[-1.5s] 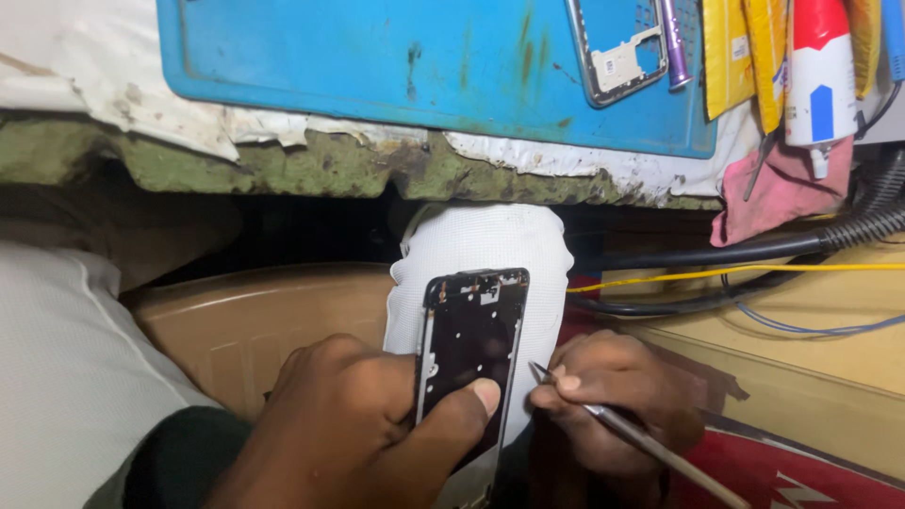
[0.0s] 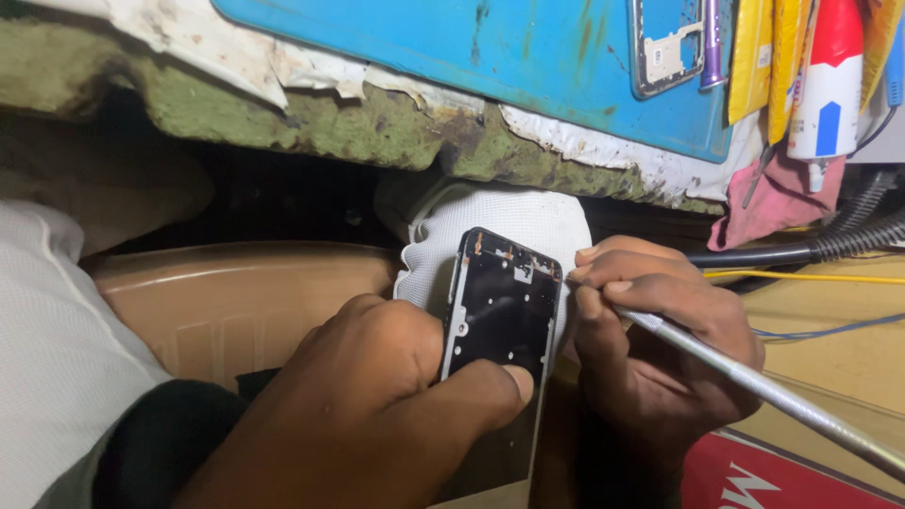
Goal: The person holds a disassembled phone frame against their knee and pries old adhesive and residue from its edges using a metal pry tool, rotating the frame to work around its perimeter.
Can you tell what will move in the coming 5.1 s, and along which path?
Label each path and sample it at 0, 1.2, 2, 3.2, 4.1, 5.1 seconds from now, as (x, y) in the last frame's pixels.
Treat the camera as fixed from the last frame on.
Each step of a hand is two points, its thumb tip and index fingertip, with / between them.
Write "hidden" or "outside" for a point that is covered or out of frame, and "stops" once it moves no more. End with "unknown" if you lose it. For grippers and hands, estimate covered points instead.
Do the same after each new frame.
black and silver phone frame: (495, 379) (498, 383) (463, 437) (555, 490) (445, 497) outside
silver metal pry tool: (735, 372) (749, 385) hidden outside (645, 451) (693, 432)
left hand: (497, 401)/(451, 427) (489, 422)/(458, 429) (494, 367)/(487, 434) outside/(510, 422) (217, 428)/outside (192, 464)/(312, 508)
right hand: (594, 284)/(633, 291) (581, 268)/(624, 280) (530, 447)/(546, 421) (563, 470)/(622, 463) (562, 392)/(596, 380) (593, 382)/(666, 357)

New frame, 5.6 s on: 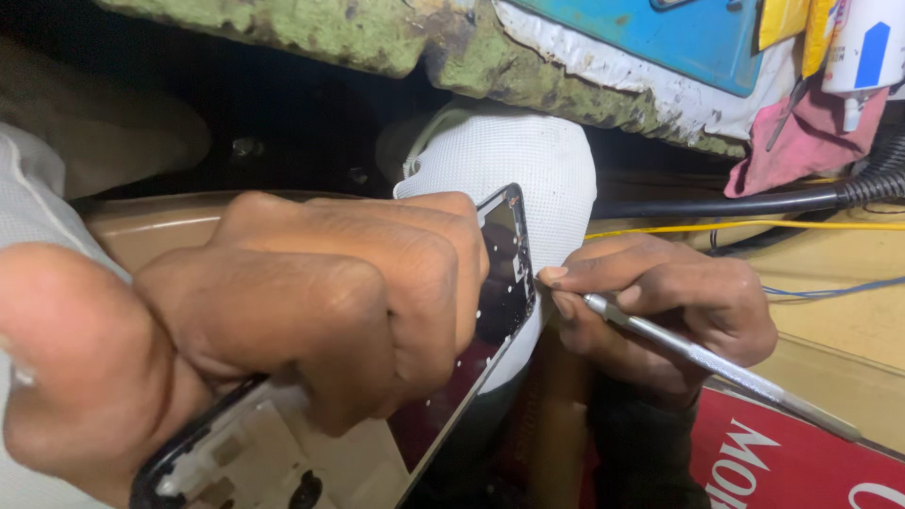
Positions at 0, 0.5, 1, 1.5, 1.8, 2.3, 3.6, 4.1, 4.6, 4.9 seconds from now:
black and silver phone frame: (379, 410) (389, 417) (403, 444) (398, 423) (448, 417) (532, 279) (524, 267) (525, 263) (442, 474) (434, 473)
silver metal pry tool: (693, 353) (690, 356) (673, 366) (679, 378) (681, 382) (683, 389) (663, 406) (673, 401) (683, 389) (686, 387)
right hand: (570, 320)/(628, 306) (567, 308)/(631, 296) (543, 298)/(608, 295) (555, 328)/(622, 323) (548, 332)/(610, 331) (542, 322)/(611, 313) (541, 307)/(598, 324) (544, 330)/(593, 340) (552, 327)/(612, 329) (555, 336)/(617, 333)

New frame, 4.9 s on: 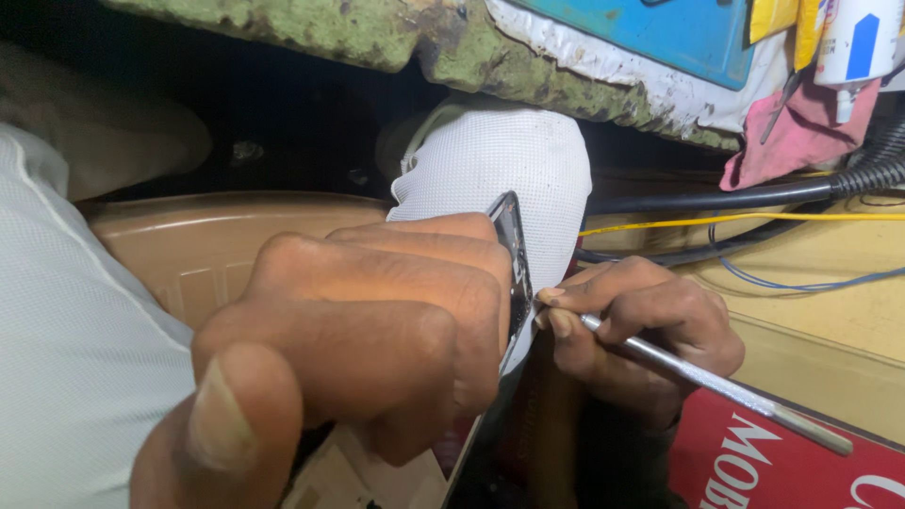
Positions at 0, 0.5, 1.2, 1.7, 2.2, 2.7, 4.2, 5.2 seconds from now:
black and silver phone frame: (431, 431) (425, 431) (448, 432) (442, 434) (443, 439) (441, 440) (447, 426) (384, 390)
silver metal pry tool: (684, 370) (660, 380) (665, 382) (642, 397) (646, 394) (647, 382) stops
right hand: (554, 324)/(615, 320) (543, 306)/(597, 311) (556, 344)/(615, 339) (547, 322)/(602, 333) (545, 330)/(601, 341) (542, 329)/(594, 340) (539, 334)/(590, 332) (539, 332)/(592, 343)

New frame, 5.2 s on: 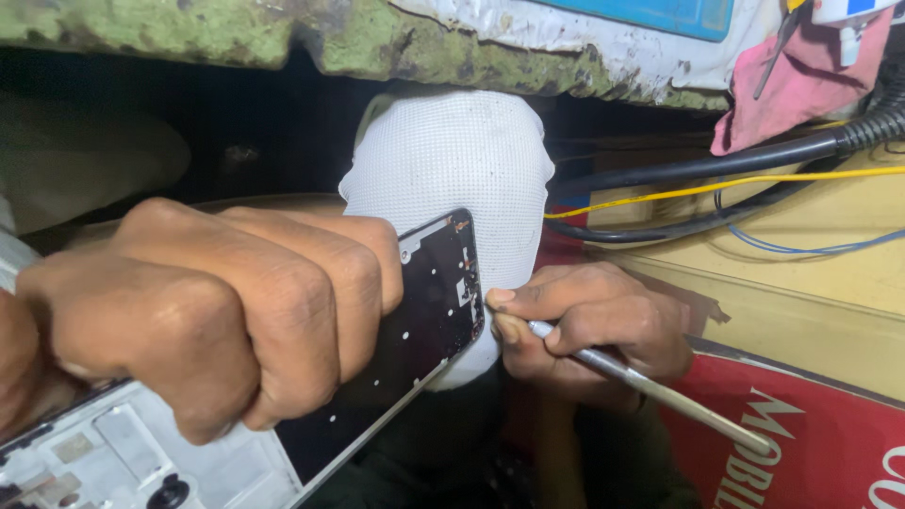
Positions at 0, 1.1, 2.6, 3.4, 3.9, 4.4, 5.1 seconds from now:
black and silver phone frame: (276, 421) (274, 424) (275, 419) (268, 415) (257, 400) (256, 375) (275, 447)
silver metal pry tool: (622, 372) (613, 353) (607, 343) (608, 333) (601, 331) (606, 334) (586, 383)
left hand: outside/(180, 434) (5, 280)/(188, 434) (1, 278)/(181, 426) outside/(164, 419) outside/(160, 403) (7, 198)/(162, 395) unknown
right hand: (513, 325)/(569, 333) (502, 309)/(558, 318) (507, 304)/(568, 296) (510, 295)/(572, 290) (507, 300)/(568, 290) (510, 293)/(580, 294) (494, 304)/(551, 314)

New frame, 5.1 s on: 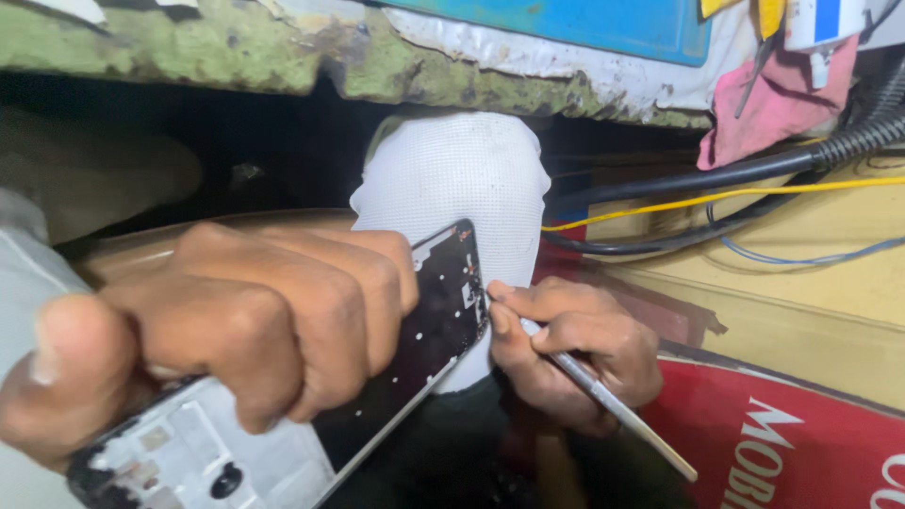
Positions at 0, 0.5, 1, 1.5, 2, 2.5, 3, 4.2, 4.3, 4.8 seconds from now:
black and silver phone frame: (308, 417) (310, 417) (309, 415) (317, 416) (319, 434) (300, 425) (298, 400) (319, 399) (319, 399) (296, 377)
silver metal pry tool: (585, 380) (582, 357) (582, 361) (588, 357) (587, 352) (619, 330) (681, 264) (710, 253) (714, 235) (705, 239)
left hand: (67, 306)/(235, 431) (86, 299)/(230, 423) (77, 300)/(223, 419) (91, 299)/(238, 428) (96, 317)/(253, 430) (91, 153)/(252, 392) (121, 116)/(242, 345) (156, 86)/(274, 359) (157, 86)/(270, 362) (125, 72)/(241, 342)
right hand: (497, 307)/(551, 315) (500, 298)/(553, 306) (499, 295)/(552, 301) (498, 291)/(554, 297) (497, 272)/(554, 285) (512, 284)/(574, 269) (509, 275)/(597, 245) (563, 247)/(642, 196) (577, 243)/(628, 197) (554, 240)/(618, 200)

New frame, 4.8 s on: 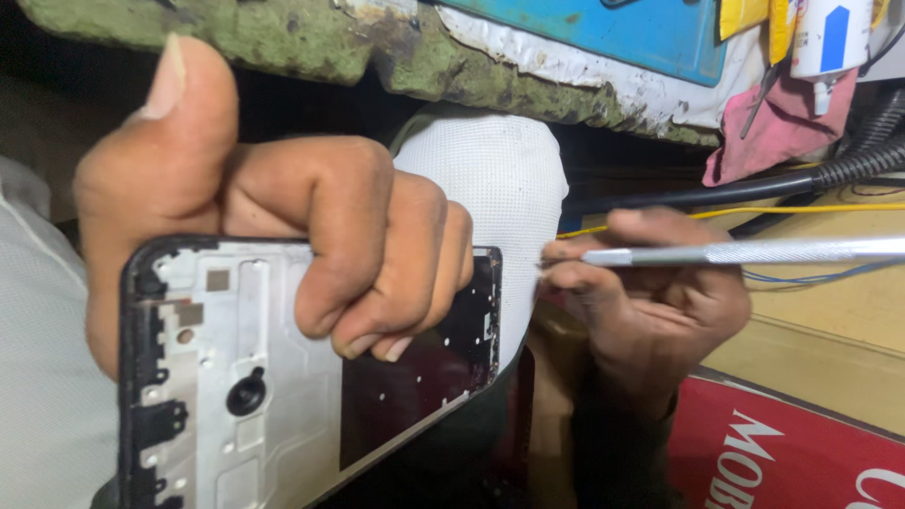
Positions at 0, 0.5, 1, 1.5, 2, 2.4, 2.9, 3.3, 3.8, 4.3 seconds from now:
black and silver phone frame: (334, 370) (332, 373) (363, 399) (364, 402) (358, 401) (347, 395) (350, 394) (339, 385) (328, 360) (304, 318)
silver metal pry tool: (721, 253) (728, 231) (700, 290) (698, 295) (691, 331) (700, 287) (692, 305) (683, 336) (695, 299) (666, 342)
left hand: (178, 51)/(285, 332) (156, 47)/(271, 333) (193, 78)/(317, 354) (208, 92)/(323, 364) (187, 79)/(321, 363) (186, 104)/(305, 353) (197, 106)/(310, 348) (186, 82)/(302, 335) (185, 62)/(287, 311) (187, 24)/(271, 254)
right hand: (572, 247)/(637, 211) (568, 249)/(598, 229) (543, 284)/(592, 275) (531, 284)/(574, 278) (525, 274)/(573, 266) (534, 274)/(581, 268) (532, 277)/(577, 275) (529, 253)/(581, 250) (535, 258)/(583, 257) (514, 245)/(571, 246)

